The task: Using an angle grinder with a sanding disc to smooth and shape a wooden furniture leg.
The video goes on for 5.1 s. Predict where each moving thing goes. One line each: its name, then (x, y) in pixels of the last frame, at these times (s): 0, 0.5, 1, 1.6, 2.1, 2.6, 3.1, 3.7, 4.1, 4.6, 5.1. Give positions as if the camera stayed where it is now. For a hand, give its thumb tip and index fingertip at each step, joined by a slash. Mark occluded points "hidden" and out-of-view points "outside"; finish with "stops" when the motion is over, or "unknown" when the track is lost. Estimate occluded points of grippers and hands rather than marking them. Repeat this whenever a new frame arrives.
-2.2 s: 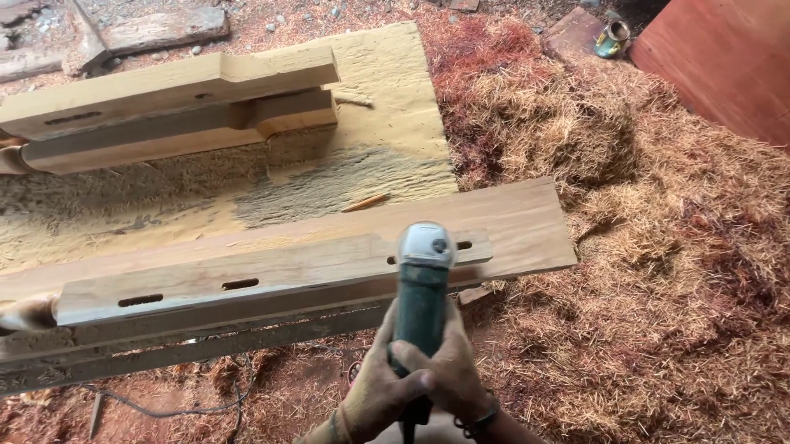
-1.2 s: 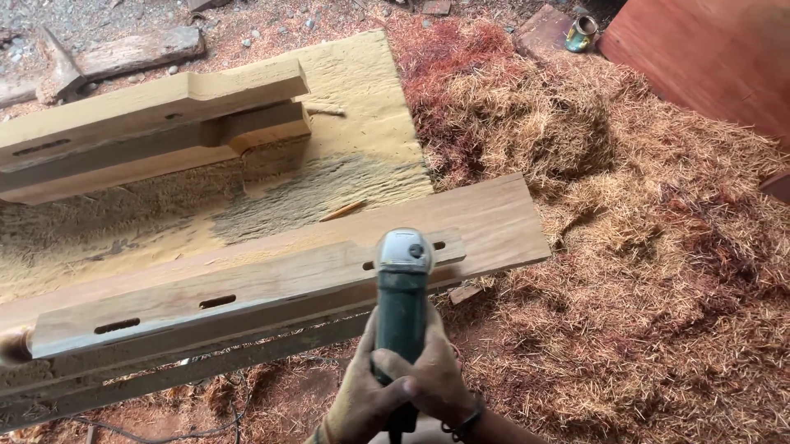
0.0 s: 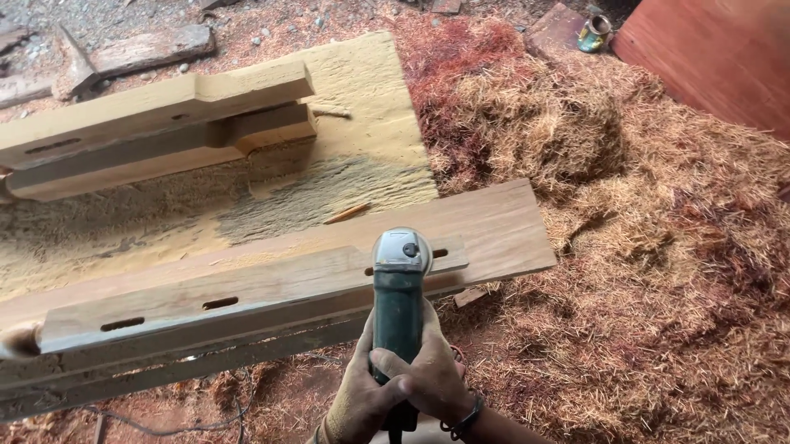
green angle grinder with sanding disc: (397, 314) (295, 343) (352, 343) (455, 323) (617, 315) (573, 310) (426, 306) (435, 309) (421, 314) (362, 325) (439, 317)
left hand: (401, 380)/(391, 306) (303, 407)/(291, 344) (352, 419)/(348, 334) (470, 398)/(434, 308) (594, 427)/(571, 297) (580, 426)/(524, 292) (443, 390)/(415, 297) (457, 381)/(423, 300) (437, 385)/(404, 306) (382, 397)/(356, 320) (453, 391)/(421, 307)
right hand: (380, 355)/(406, 296) (277, 393)/(303, 318) (331, 394)/(359, 320) (439, 357)/(458, 305) (578, 336)/(591, 306) (545, 338)/(560, 294) (415, 347)/(430, 288) (419, 347)/(435, 291) (405, 354)/(425, 297) (355, 369)/(369, 304) (420, 355)/(438, 303)

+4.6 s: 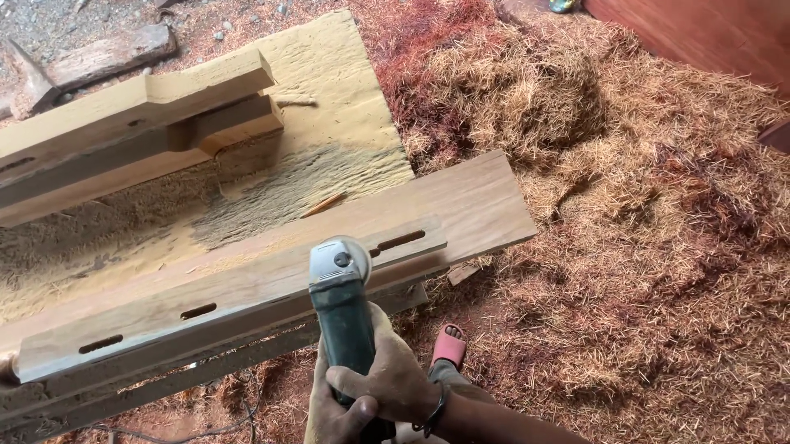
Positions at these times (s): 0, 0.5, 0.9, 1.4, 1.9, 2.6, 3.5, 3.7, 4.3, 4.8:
green angle grinder with sanding disc: (346, 326) (424, 308) (399, 315) (399, 318) (280, 359) (165, 390) (398, 307) (398, 308) (371, 339) (220, 382)
wooden furniture leg with turned end and slots: (170, 317) (170, 317) (170, 317) (170, 317) (170, 317) (170, 317) (170, 317) (170, 317) (224, 315) (232, 316)
left hand: (369, 398)/(341, 319) (439, 384)/(406, 300) (420, 392)/(382, 311) (406, 396)/(387, 306) outside/(281, 348) outside/(188, 372) outside/(365, 302) outside/(358, 307) (113, 388)/(77, 336) (109, 377)/(83, 358)
right hand: (340, 372)/(352, 303) (406, 350)/(423, 294) (389, 362)/(408, 295) (385, 363)/(406, 299) (262, 405)/(296, 335) (131, 442)/(179, 366) (387, 343)/(414, 297) (385, 337)/(407, 287) (347, 372)/(380, 339) (192, 426)/(240, 371)

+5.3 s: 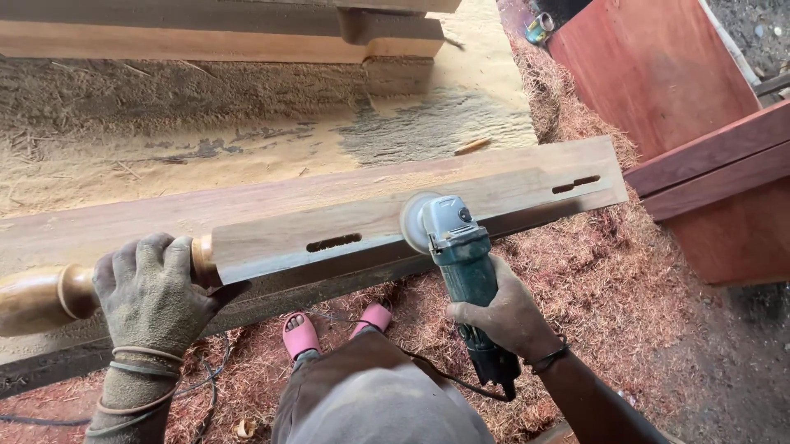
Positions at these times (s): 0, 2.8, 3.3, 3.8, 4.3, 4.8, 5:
green angle grinder with sanding disc: (467, 276) (569, 245) (600, 239) (610, 234) (484, 266) (331, 315) (331, 319)
wooden furniture leg with turned end and slots: (383, 229) hidden hidden (333, 224) (384, 222) stops
right hand: (450, 311)/(463, 264) (558, 268)/(557, 238) (588, 253)/(587, 229) (596, 244)/(598, 231) (466, 289)/(481, 257) (310, 362)/(343, 288) (308, 366)/(343, 291)

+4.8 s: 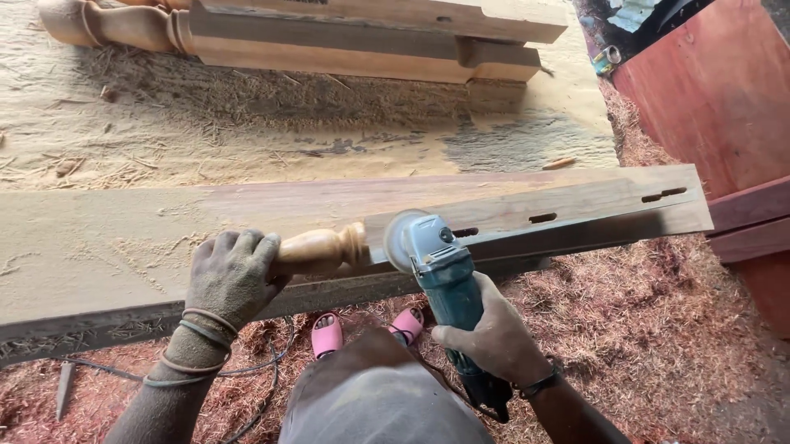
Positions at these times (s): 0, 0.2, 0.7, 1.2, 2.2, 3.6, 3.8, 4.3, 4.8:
green angle grinder with sanding disc: (452, 296) (452, 300) (532, 294) (580, 278) (659, 254) (445, 267) (456, 263) (450, 267) (456, 264)
wooden furniture leg with turned end and slots: (494, 226) (493, 225) (495, 226) (495, 227) (475, 228) (486, 217) stops
left hand: (288, 278)/(274, 240) (286, 276)/(271, 242) (285, 274)/(276, 242) (277, 280)/(269, 240) (275, 278)/(254, 239) (296, 271)/(273, 243) stops
right hand: (438, 334)/(457, 276) (436, 336)/(457, 278) (515, 320)/(528, 286) (564, 299)/(570, 273) (642, 267)/(646, 255) (430, 300)/(443, 248) (442, 297)/(454, 248) stops

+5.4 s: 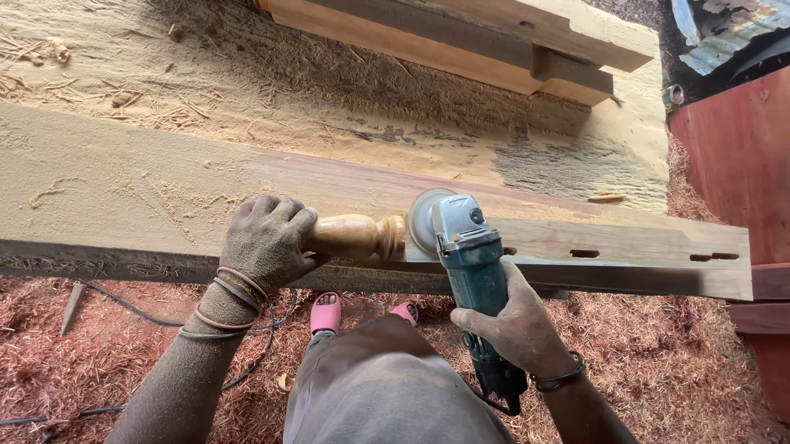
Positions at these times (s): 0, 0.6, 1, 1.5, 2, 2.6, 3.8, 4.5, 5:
green angle grinder with sanding disc: (476, 284) (519, 286) (564, 290) (626, 295) (688, 301) (599, 280) (481, 278) (560, 282) (624, 292)
right hand: (455, 316)/(476, 267) (498, 314)/(518, 273) (545, 314)/(560, 276) (610, 312)/(618, 282) (670, 312)/(670, 297) (580, 304)/(592, 274) (462, 313)/(479, 266) (545, 309)/(552, 270) (607, 313)/(613, 280)

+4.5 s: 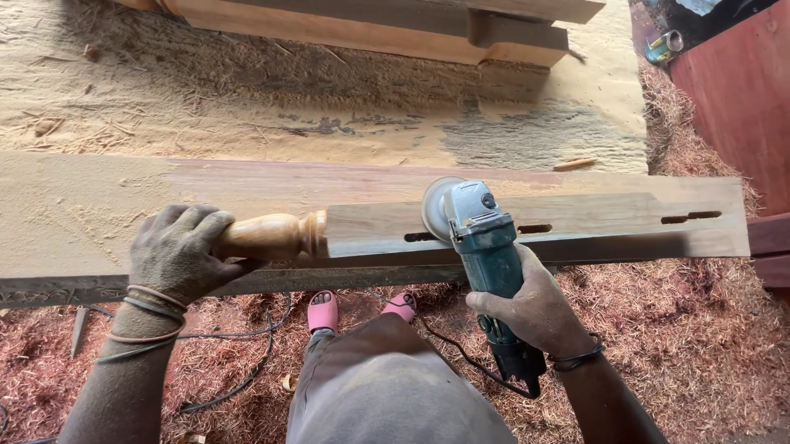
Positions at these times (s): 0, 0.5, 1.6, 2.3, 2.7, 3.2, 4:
green angle grinder with sanding disc: (490, 269) (568, 270) (580, 285) (395, 312) (413, 311) (481, 309) (614, 299)
right hand: (470, 300)/(485, 256) (548, 295)/(560, 258) (556, 308)/(572, 280) (369, 355)/(403, 286) (387, 352)/(421, 287) (458, 343)/(480, 288) (593, 317)/(601, 291)

